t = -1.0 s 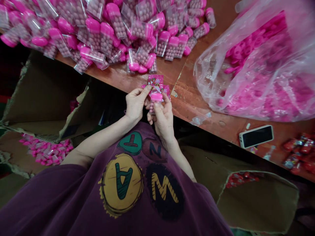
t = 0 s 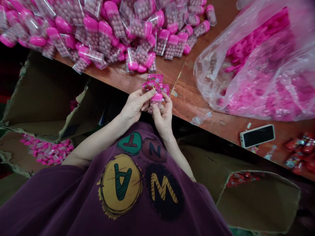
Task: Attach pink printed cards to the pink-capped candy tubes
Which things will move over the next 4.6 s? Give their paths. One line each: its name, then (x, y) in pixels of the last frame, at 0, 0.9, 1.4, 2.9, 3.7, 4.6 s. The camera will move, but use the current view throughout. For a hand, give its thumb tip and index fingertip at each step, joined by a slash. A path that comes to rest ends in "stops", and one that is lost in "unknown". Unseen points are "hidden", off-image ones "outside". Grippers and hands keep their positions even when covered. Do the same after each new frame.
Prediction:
pink-capped candy tube: (156, 102) (156, 99) (149, 102) (150, 101) (137, 98) hidden
pink printed card: (151, 88) (152, 86) (144, 86) (147, 91) (134, 91) hidden
left hand: (159, 86)/(151, 97) (162, 90)/(153, 103) (157, 91)/(152, 102) (151, 91)/(151, 103) (138, 96)/(138, 105) (151, 80)/(149, 90)
right hand: (152, 103)/(160, 92) (149, 105)/(159, 89) (148, 107)/(154, 91) (149, 104)/(156, 92) (132, 103)/(138, 90) (155, 87)/(152, 87)

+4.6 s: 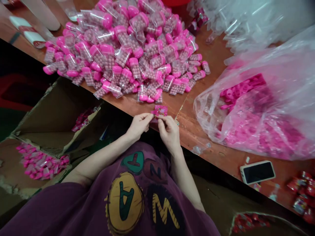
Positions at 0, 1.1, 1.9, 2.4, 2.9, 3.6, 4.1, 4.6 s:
pink-capped candy tube: (154, 92) (182, 116) (177, 127) hidden hidden (167, 133) (162, 132) (163, 133)
pink printed card: (159, 111) (157, 117) (164, 118) (158, 115) (162, 122) (159, 118) stops
left hand: (157, 113)/(155, 120) (158, 112)/(152, 118) (170, 121)/(167, 117) (166, 118)/(156, 122) (166, 119)/(160, 124) (158, 112)/(153, 121) (160, 115)/(155, 125) (157, 113)/(153, 121)
right hand: (160, 119)/(157, 118) (175, 115)/(181, 109) (165, 128)/(167, 121) unknown

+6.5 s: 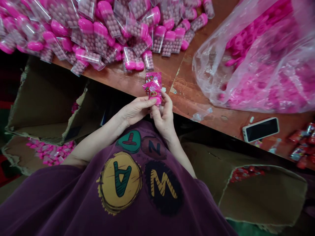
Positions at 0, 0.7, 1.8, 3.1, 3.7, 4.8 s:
pink-capped candy tube: (156, 103) (157, 100) (153, 97) (154, 101) (148, 102) (150, 102)
pink printed card: (153, 90) (153, 85) (151, 86) (150, 91) (145, 95) (145, 91)
left hand: (160, 99)/(159, 103) (159, 92)/(158, 99) (156, 88)/(154, 99) (147, 85)/(149, 93) (144, 86)/(140, 97) (150, 89)/(150, 101)
right hand: (153, 105)/(160, 90) (152, 108)/(161, 90) (151, 102)/(158, 91) (154, 103)/(155, 93) (150, 107)/(148, 95) unknown

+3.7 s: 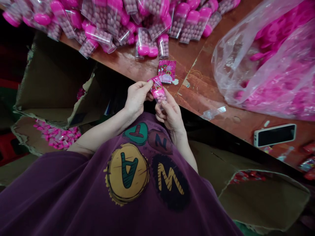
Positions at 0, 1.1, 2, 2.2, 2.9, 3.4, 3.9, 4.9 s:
left hand: (157, 75)/(151, 88) (164, 79)/(161, 92) (166, 87)/(161, 97) (166, 90)/(162, 100) (162, 84)/(158, 96) (161, 82)/(159, 91) (162, 88)/(157, 99) (98, 71)/(105, 73)

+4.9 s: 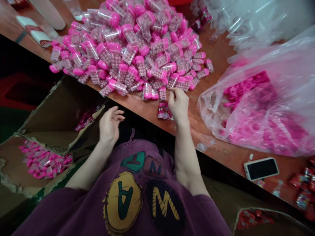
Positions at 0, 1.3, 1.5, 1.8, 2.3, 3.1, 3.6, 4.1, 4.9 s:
pink-capped candy tube: (162, 93) (174, 112) (176, 113) (184, 117) (190, 121) (194, 123) (183, 130) (183, 130) (177, 128)
pink printed card: (164, 111) (167, 111) (167, 111) (173, 113) (177, 117) (180, 121) (176, 118) (179, 118) (177, 116)
left hand: (111, 108)/(115, 108) (165, 119)/(165, 118) (165, 120)/(165, 118) (168, 117)/(168, 113) (178, 118)/(171, 122) (179, 116)/(177, 121) (177, 110)/(172, 117) (179, 114)/(174, 121) (183, 119)/(178, 120)
right hand: (168, 93)/(165, 92) (167, 113)/(171, 108) (169, 112)/(174, 107) (175, 115)/(182, 107) (176, 120)/(182, 111) (189, 120)/(185, 113) (189, 127)/(184, 116) (182, 127)/(186, 121) (179, 129)/(180, 120)

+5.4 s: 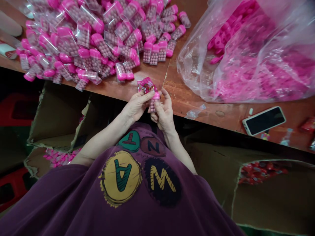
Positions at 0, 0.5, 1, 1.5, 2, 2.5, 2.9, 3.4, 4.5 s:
pink-capped candy tube: (154, 102) (155, 104) (153, 101) (149, 103) (146, 103) (145, 103) (144, 101) (144, 100) hidden
pink printed card: (148, 87) (152, 88) (149, 89) (146, 90) (141, 92) (142, 92) (139, 90) (141, 92) hidden
left hand: (158, 90)/(156, 94) (161, 97)/(157, 100) (158, 94)/(156, 99) (155, 96)/(153, 101) (148, 92)/(148, 101) (150, 97)/(149, 103) (143, 89)/(142, 96) (146, 94)/(144, 101) (88, 99)/(90, 100)
right hand: (154, 100)/(160, 89) (156, 102)/(159, 91) (153, 102)/(156, 92) (149, 106)/(154, 94) (146, 107)/(150, 94) (145, 103)/(150, 93) (141, 107)/(146, 93) (141, 106)/(146, 94) (129, 72)/(126, 70)

